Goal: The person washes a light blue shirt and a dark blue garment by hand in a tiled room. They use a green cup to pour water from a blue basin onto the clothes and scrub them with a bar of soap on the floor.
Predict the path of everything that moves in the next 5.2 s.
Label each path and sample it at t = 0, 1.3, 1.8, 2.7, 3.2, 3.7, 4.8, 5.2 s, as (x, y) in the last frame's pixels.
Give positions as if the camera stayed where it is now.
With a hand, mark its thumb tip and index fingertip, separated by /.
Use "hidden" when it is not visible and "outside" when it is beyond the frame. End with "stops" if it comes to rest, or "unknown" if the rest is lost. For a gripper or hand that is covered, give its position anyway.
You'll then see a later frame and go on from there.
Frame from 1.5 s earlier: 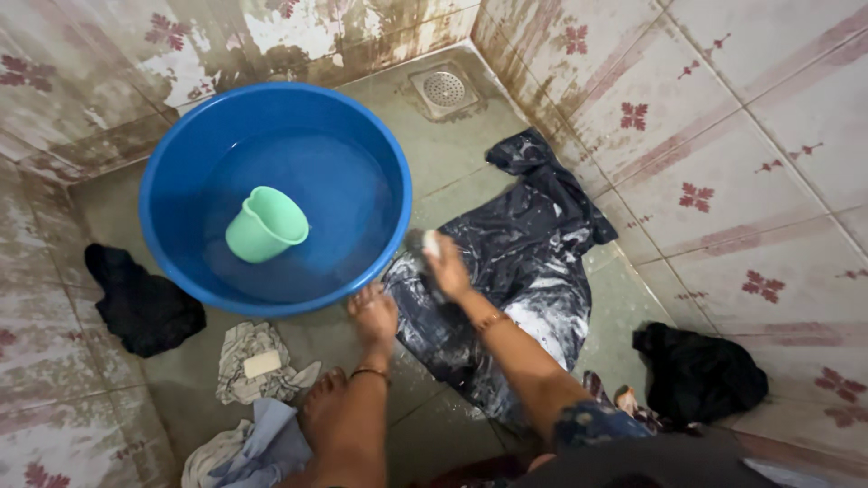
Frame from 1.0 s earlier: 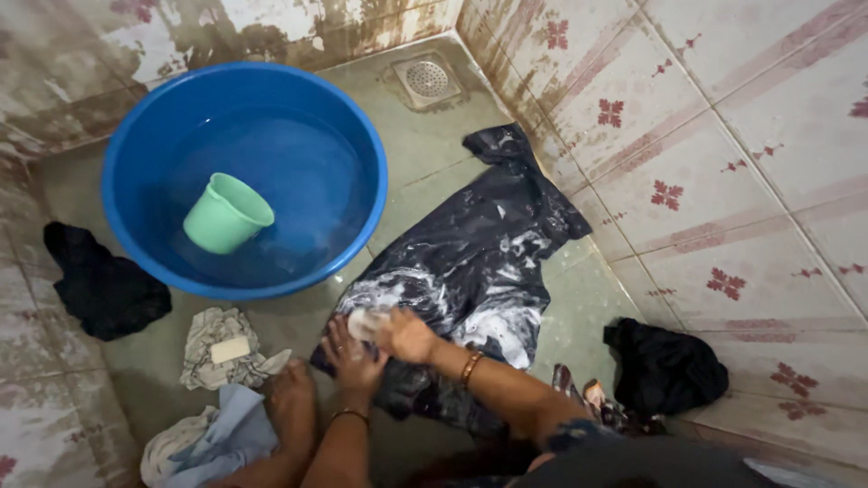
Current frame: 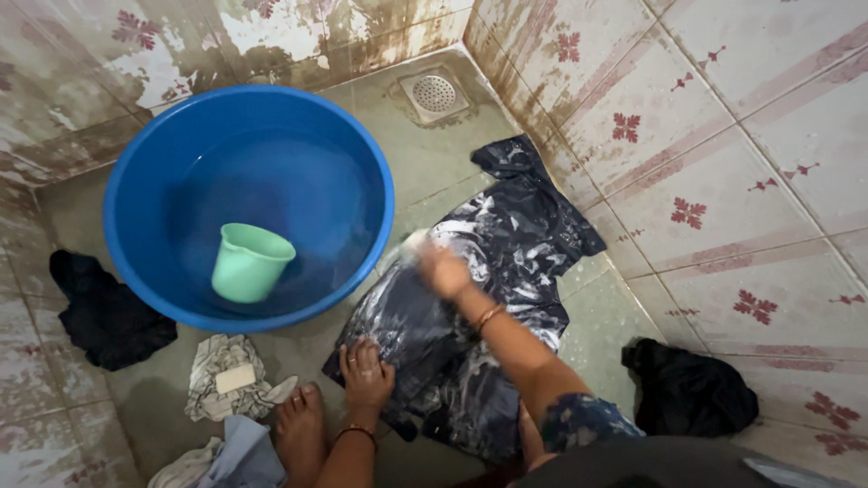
dark blue garment: (468, 301) (466, 302) (464, 299) (467, 293) (463, 299) (477, 318) (464, 310) (452, 310)
white scrub brush: (422, 245) (489, 287) (492, 255) (428, 243) (507, 231) (547, 351) (560, 283) (568, 280)
left hand: (382, 361)/(373, 344) (383, 360)/(375, 346) (381, 359)/(378, 342) (382, 353)/(375, 332) (396, 348)/(382, 332) (463, 364)/(439, 322) (447, 308)/(445, 284) (408, 286)/(399, 263)
right hand: (423, 265)/(418, 255) (480, 313)/(470, 301) (476, 280)/(473, 273) (431, 271)/(426, 264) (497, 248)/(507, 227) (524, 357)/(548, 335) (546, 295)/(562, 275) (548, 285)/(556, 270)

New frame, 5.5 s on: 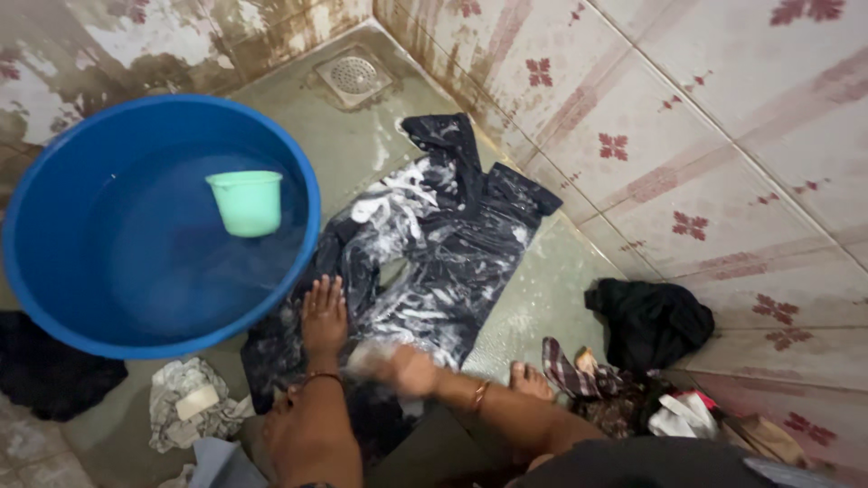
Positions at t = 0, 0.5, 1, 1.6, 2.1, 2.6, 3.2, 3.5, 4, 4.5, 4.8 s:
dark blue garment: (407, 278) (400, 274) (401, 271) (398, 274) (406, 268) (406, 263) (399, 270) (414, 301) (417, 303) (412, 288) (404, 297)
white scrub brush: (372, 359) (378, 312) (392, 277) (485, 245) (485, 241) (504, 222) (465, 202) (472, 290) (357, 338) (365, 341) (438, 226)
left hand: (343, 299)/(338, 279) (333, 303)/(334, 280) (332, 302)/(334, 278) (332, 300)/(334, 277) (335, 297)/(336, 275) (336, 295)/(338, 273) (349, 294)/(352, 273) (382, 340)/(389, 314) (340, 321)/(327, 296) (323, 326)/(314, 302) (321, 328)/(312, 303)
right hand: (393, 344)/(383, 329) (392, 320)/(382, 304) (403, 283)/(398, 273) (470, 269)/(465, 252) (467, 269)/(466, 249) (478, 235)/(481, 216) (450, 225)/(448, 205) (465, 312)/(461, 287) (376, 336)/(372, 320) (390, 315)/(374, 306) (422, 257)/(424, 245)

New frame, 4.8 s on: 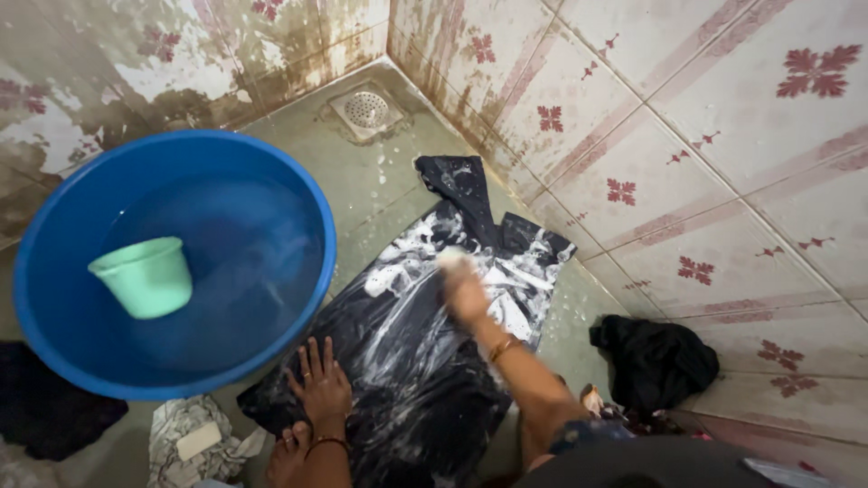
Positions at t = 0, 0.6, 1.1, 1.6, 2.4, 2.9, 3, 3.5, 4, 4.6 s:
dark blue garment: (418, 332) (428, 324) (426, 318) (424, 324) (421, 341) (428, 340) (434, 344) (411, 371) (382, 373) (392, 368)
white scrub brush: (453, 262) (350, 324) (337, 327) (370, 368) (483, 268) (506, 341) (511, 352) (436, 395) (427, 392) (438, 409)
left hand: (334, 363)/(326, 336) (334, 363)/(327, 345) (334, 359)/(327, 342) (335, 357)/(328, 339) (337, 357)/(328, 339) (440, 378)/(445, 350) (434, 367)/(440, 356) (364, 402)/(364, 394) (323, 456)/(313, 452) (350, 397)/(339, 396)
right hand: (436, 292)/(438, 280) (375, 307)/(373, 284) (364, 310)/(363, 290) (380, 360)/(377, 336) (475, 292)/(476, 269) (491, 358)/(510, 326) (493, 367)/(516, 334) (426, 418)/(432, 368) (423, 417)/(425, 372) (425, 411)/(421, 369)

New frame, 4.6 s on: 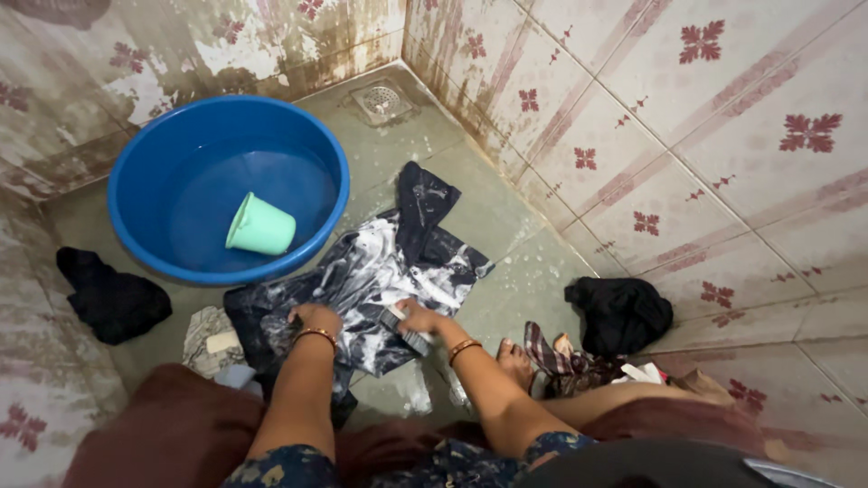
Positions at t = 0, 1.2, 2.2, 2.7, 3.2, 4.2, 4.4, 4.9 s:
dark blue garment: (369, 287) (368, 258) (371, 265) (375, 274) (383, 251) stops
white scrub brush: (407, 328) (455, 188) (392, 274) (361, 301) (361, 292) (365, 304) (450, 251) (417, 224)
left hand: (334, 318)/(325, 319) (358, 262)/(341, 235) (297, 196)/(305, 210) (346, 282)/(348, 266) (345, 257)/(347, 246) (343, 252)/(344, 240) stops
right hand: (396, 326)/(395, 296) (444, 199)/(446, 183) (395, 293)/(386, 267) (383, 294)/(363, 288) (404, 275)/(393, 260) (387, 293)/(374, 278) (455, 270)/(444, 254) (416, 240)/(407, 226)

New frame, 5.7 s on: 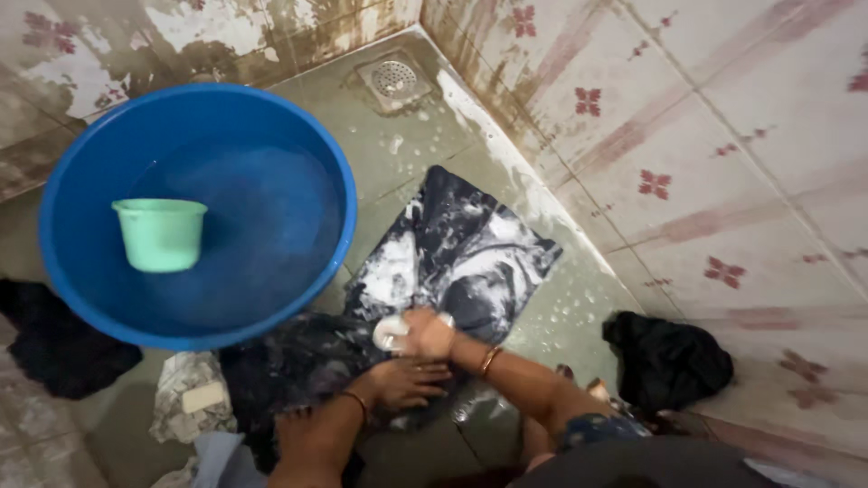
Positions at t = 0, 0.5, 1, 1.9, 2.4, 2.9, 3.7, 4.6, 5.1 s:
dark blue garment: (407, 309) (406, 310) (410, 316) (412, 302) (425, 304) (423, 301) (432, 316) (400, 348) (398, 356)
white scrub brush: (396, 332) (381, 311) (378, 284) (413, 334) (439, 345) (453, 342) (509, 269) (399, 222) (409, 212)
left hand: (427, 402)/(446, 391) (423, 398)/(441, 386) (423, 399)/(443, 386) (422, 394)/(444, 380) (424, 394)/(445, 380) (428, 386)/(450, 375) (496, 369)/(485, 358) (478, 424)/(466, 414) (480, 426)/(468, 417)
right hand: (404, 336)/(399, 315) (378, 325)/(380, 302) (376, 296)/(374, 279) (408, 313)/(417, 298) (439, 306)/(458, 273) (461, 342)/(463, 325) (502, 286)/(507, 263) (389, 244)/(386, 223) (402, 238)/(397, 224)

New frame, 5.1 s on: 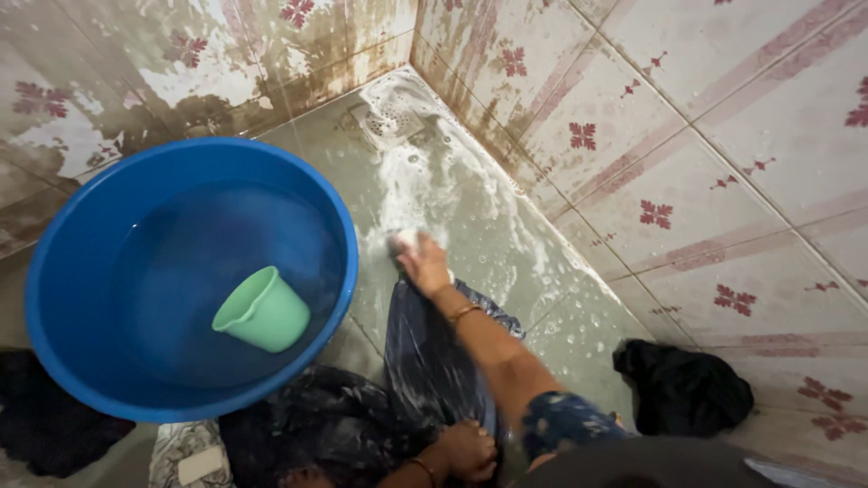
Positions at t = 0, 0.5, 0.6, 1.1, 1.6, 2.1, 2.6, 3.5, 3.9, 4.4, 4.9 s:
dark blue garment: (404, 393) (406, 389) (401, 393) (404, 386) (404, 389) (398, 395) (402, 386) (399, 447) (459, 382) (488, 304) (476, 307)
white scrub brush: (408, 245) (432, 260) (434, 281) (486, 256) (410, 246) (411, 241) (419, 259) (636, 403) stops
left hand: (492, 467)/(480, 458) (487, 467)/(475, 455) (489, 465)/(477, 453) (487, 467)/(477, 455) (492, 476)/(478, 463) (494, 471)/(481, 460) (489, 470)/(479, 460) (368, 443)/(335, 407) (410, 372)/(378, 353) (545, 449)/(527, 392) (443, 391)/(429, 356)
right hand: (402, 272)/(397, 258) (428, 284)/(423, 268) (432, 302)/(430, 285) (475, 274)/(476, 258) (405, 271)/(398, 254) (406, 272)/(399, 257) (423, 279)/(413, 267) (432, 410)/(444, 370) (581, 302)/(598, 277) (624, 286)/(616, 266) (515, 331)/(525, 303)

